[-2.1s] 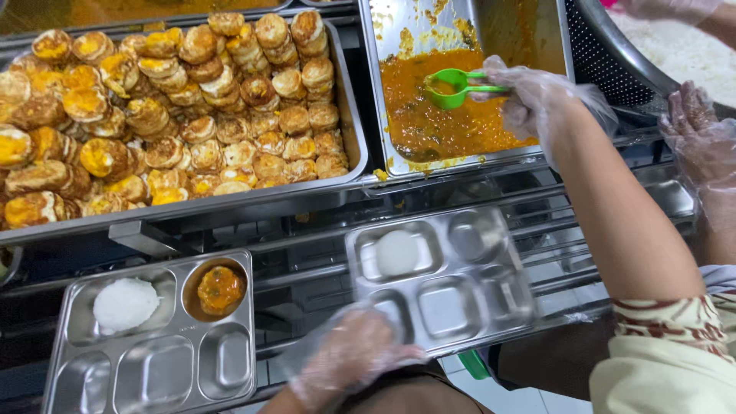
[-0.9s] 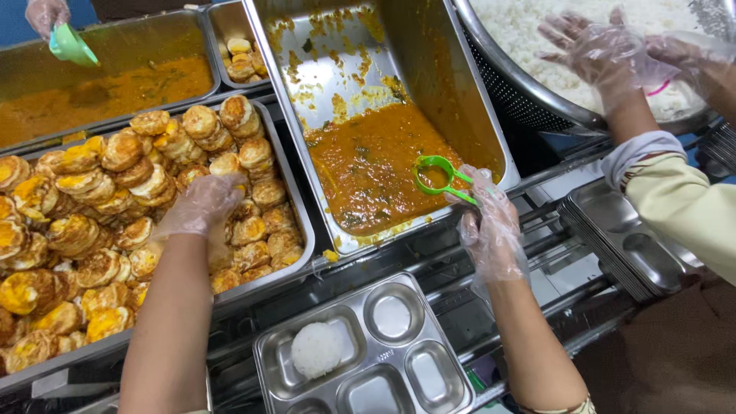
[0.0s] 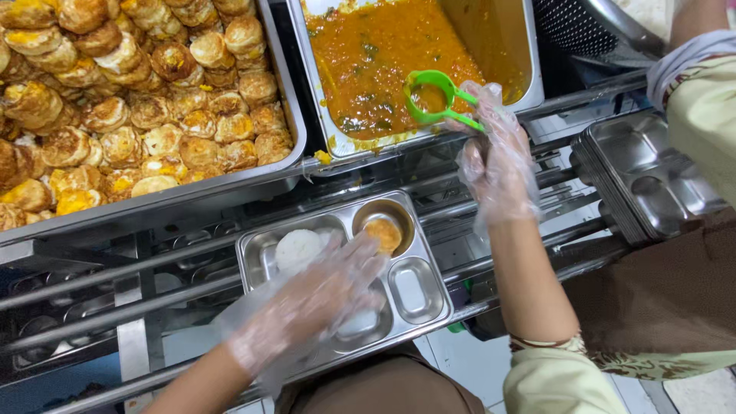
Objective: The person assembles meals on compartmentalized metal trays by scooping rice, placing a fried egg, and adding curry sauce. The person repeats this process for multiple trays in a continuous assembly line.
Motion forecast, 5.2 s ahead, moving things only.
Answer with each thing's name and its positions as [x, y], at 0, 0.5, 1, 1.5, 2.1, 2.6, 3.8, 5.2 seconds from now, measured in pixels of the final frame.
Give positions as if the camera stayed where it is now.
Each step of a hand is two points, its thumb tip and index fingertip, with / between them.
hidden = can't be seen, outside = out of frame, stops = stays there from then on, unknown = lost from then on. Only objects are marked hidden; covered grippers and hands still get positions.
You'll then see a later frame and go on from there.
green plastic scoop: [430, 97] [388, 222] [381, 219] [398, 198] [417, 54] [392, 84] [416, 78] [442, 88]
steel compartment tray: [343, 282] [343, 282] [343, 282] [313, 290] [33, 388] [38, 381] stops
steel compartment tray: hidden hidden hidden [673, 182] [673, 182] [673, 182] [361, 292] [312, 299]
round fried egg: [382, 236] [109, 327] stops
left hand: [375, 307]/[382, 257] [305, 350]/[312, 321] [339, 355]/[334, 336] [323, 352]/[324, 338] [192, 337]/[185, 331] [360, 338]/[367, 334] [316, 351]/[325, 332] [293, 165]/[292, 152]
right hand: [489, 99]/[470, 94] [415, 230]/[408, 215] [399, 246]/[393, 224] [446, 190]/[431, 188] [468, 23]/[459, 32] [391, 64]/[395, 60] [467, 63]/[453, 62] [503, 75]/[483, 77]

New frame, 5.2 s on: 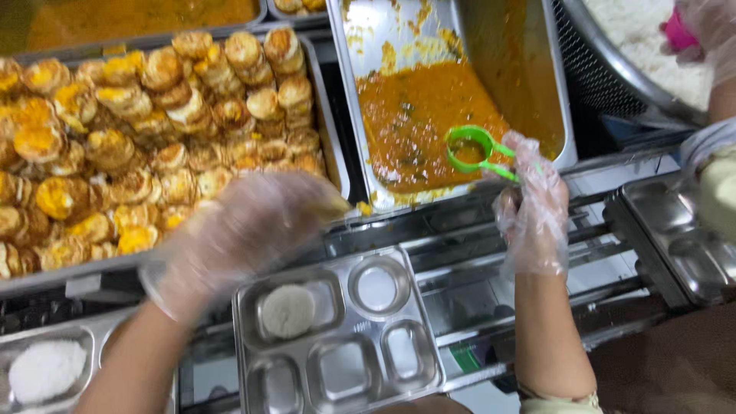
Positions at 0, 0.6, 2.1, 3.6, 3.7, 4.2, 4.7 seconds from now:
green plastic scoop: [469, 148] [389, 266] [448, 158] [436, 123] [436, 132] [438, 166] [464, 147]
steel compartment tray: [337, 339] [337, 339] [280, 347] outside stops
steel compartment tray: hidden hidden [646, 251] [458, 303] [416, 312] [319, 334] [319, 334]
round fried egg: [325, 207] [6, 372] stops
left hand: [329, 211]/[328, 198] [310, 376]/[319, 352] [265, 402]/[274, 391] [434, 387]/[403, 376] [392, 377]/[358, 377] [263, 154]/[245, 139] [248, 116]/[250, 108]
right hand: [527, 141]/[507, 140] [419, 267]/[414, 253] [510, 170]/[483, 169] [465, 94]/[465, 104] [461, 109]/[464, 118] [446, 145]/[451, 148] [488, 121]/[490, 132]

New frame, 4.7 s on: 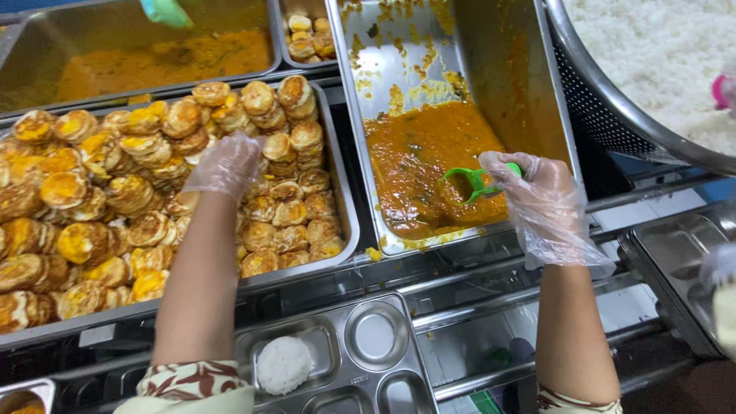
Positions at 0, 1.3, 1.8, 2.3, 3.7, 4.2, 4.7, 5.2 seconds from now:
green plastic scoop: [462, 186] [472, 191] [478, 190] [372, 307] [424, 178] [455, 158] [431, 167] [471, 187]
steel compartment tray: [328, 374] [328, 374] [328, 374] [328, 374] outside outside stops
steel compartment tray: hidden hidden hidden hidden [565, 319] [565, 319] [380, 387] [345, 381]
left hand: [251, 158]/[253, 150] [303, 378]/[303, 351] outside/[258, 407] outside outside outside outside [266, 230]/[267, 196]
right hand: [485, 161]/[488, 171] [523, 182]/[508, 192] [526, 203]/[515, 206] [408, 324]/[396, 318] [499, 197]/[453, 217] [477, 139]/[479, 160] [468, 136]/[463, 171] [535, 175]/[505, 193]

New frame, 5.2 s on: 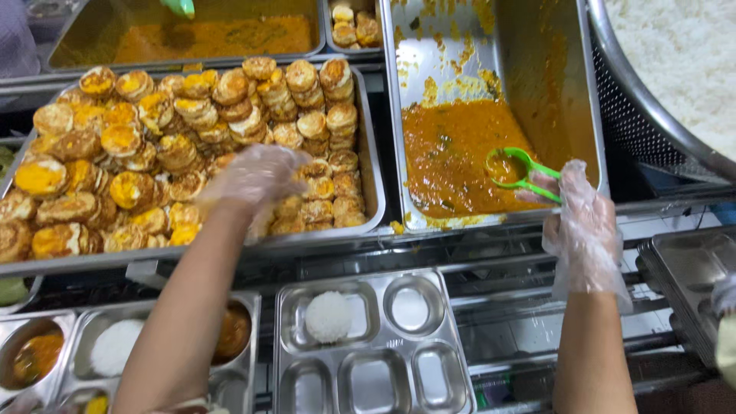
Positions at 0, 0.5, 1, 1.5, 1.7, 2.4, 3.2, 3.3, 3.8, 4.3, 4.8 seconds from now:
green plastic scoop: [508, 168] [515, 164] [522, 165] [503, 163] [496, 169] [427, 274] [417, 275] [416, 274] [530, 154] [509, 136] [511, 112]
steel compartment tray: [368, 351] [368, 351] [368, 351] [368, 351] [368, 351] [368, 351] [368, 351] [368, 351] [233, 366] [167, 372] [167, 372]
round fried egg: hidden hidden [316, 164] [416, 288] [405, 294] stops
left hand: [307, 193]/[311, 163] [322, 217]/[337, 171] [326, 176]/[320, 153] [421, 290]/[419, 277] [404, 289]/[411, 261] [368, 382]/[368, 361] [372, 399]/[359, 387] [370, 400]/[356, 387] [232, 409]/[243, 376] [310, 181]/[315, 149] [326, 141]/[328, 115]
right hand: [574, 158]/[541, 177] [576, 164]/[544, 181] [586, 163]/[551, 179] [567, 157]/[535, 175] [564, 160]/[533, 181] [463, 285]/[447, 280] [464, 275]/[442, 287] [464, 273]/[443, 283] [590, 172]/[561, 169] [570, 136]/[531, 151] [574, 96]/[535, 122]

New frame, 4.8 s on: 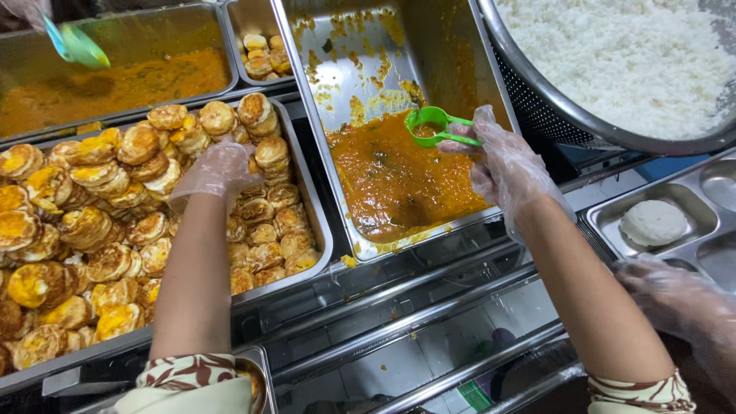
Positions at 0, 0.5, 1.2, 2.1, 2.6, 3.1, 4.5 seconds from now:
green plastic scoop: [428, 127] [429, 129] [457, 133] [400, 168] [400, 175] [400, 224] [372, 310]
steel compartment tray: [679, 236] [679, 236] [485, 309] [326, 396] [326, 390] [326, 390] [320, 401]
round fried egg: hidden [218, 168] [516, 253] [370, 319] outside stops
left hand: [255, 178]/[252, 150] [243, 191]/[236, 153] [519, 277]/[516, 260] [388, 359]/[369, 329] [376, 396]/[357, 352] outside outside
right hand: [481, 105]/[453, 133] [481, 106]/[458, 130] [517, 129]/[493, 139] [442, 144]/[431, 170] [415, 146]/[416, 171] [448, 209]/[436, 232] [416, 303]/[402, 312]

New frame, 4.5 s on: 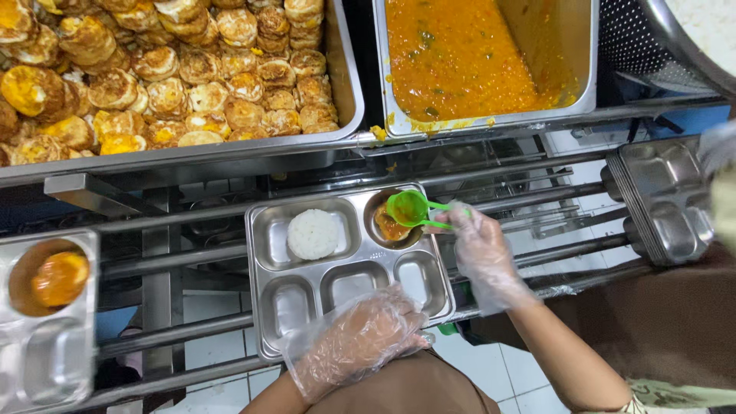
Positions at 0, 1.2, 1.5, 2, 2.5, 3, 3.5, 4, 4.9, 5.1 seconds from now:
green plastic scoop: [407, 208] [446, 82] [474, 61] [489, 45] [532, 87] [528, 103] [546, 95] [537, 73] [392, 204] [383, 206]
steel compartment tray: [348, 274] [106, 308] stops
steel compartment tray: hidden [704, 213] [704, 213] [526, 243] [339, 273] stops
round fried egg: hidden hidden hidden hidden hidden hidden outside [383, 199] [375, 224] [375, 224]
left hand: [426, 346]/[417, 324] [316, 341]/[304, 296] [450, 341]/[437, 281] [503, 365]/[453, 337] [318, 265]/[305, 274] [344, 44]/outside outside [390, 199]/[384, 179] [308, 299]/[301, 284] [311, 299]/[307, 283]
right hand: [455, 207]/[436, 216] [471, 50]/[466, 83] [513, 10]/[498, 57] [553, 31]/[529, 48] [615, 97]/[569, 97] [603, 125]/[566, 124] [613, 123]/[568, 118] [600, 103]/[565, 100] [430, 221]/[419, 215] [416, 239]/[409, 220]

